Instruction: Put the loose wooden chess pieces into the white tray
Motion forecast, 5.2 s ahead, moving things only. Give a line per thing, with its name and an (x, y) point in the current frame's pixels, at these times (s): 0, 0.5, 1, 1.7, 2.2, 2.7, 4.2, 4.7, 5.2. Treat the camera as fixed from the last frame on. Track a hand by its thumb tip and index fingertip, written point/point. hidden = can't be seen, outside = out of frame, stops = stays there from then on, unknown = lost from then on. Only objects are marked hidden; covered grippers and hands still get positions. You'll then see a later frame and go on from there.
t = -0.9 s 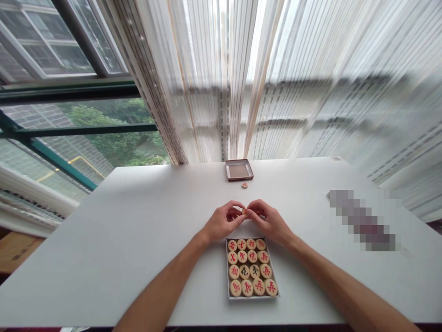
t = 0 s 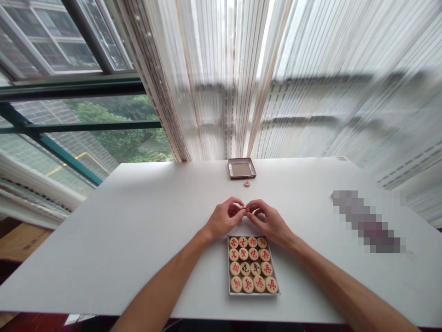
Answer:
round wooden chess piece with red character: (247, 209) (246, 210) (256, 208) (251, 255) (253, 268) stops
left hand: (247, 212)/(244, 207) (247, 213)/(246, 208) (246, 213)/(245, 208) (246, 213)/(246, 212) (246, 215)/(246, 213) (247, 216)/(247, 214) (246, 215)/(247, 214) (247, 195)/(247, 187) (250, 191)/(249, 187)
right hand: (248, 213)/(247, 209) (249, 214)/(247, 209) (257, 209)/(257, 207) (258, 253)/(250, 262) (256, 269)/(254, 277) (256, 270)/(258, 280) (265, 198)/(262, 198) stops

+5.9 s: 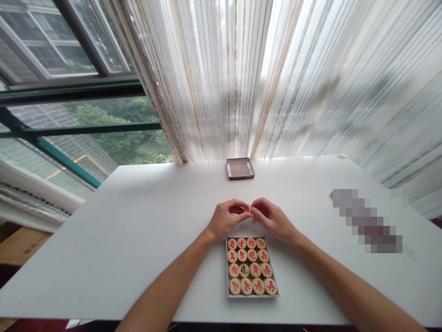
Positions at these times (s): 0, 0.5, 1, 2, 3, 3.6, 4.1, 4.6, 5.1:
round wooden chess piece with red character: (249, 209) (249, 208) (249, 206) (248, 206) (250, 211) (250, 208) (247, 209) (248, 211) (252, 229)
right hand: (251, 210)/(251, 210) (252, 209)/(253, 209) (252, 212)/(250, 205) (252, 212)/(248, 204) (251, 211)/(252, 212) (253, 212)/(249, 207) (250, 215)/(247, 208) (250, 214)/(248, 210) (255, 229)/(250, 229)

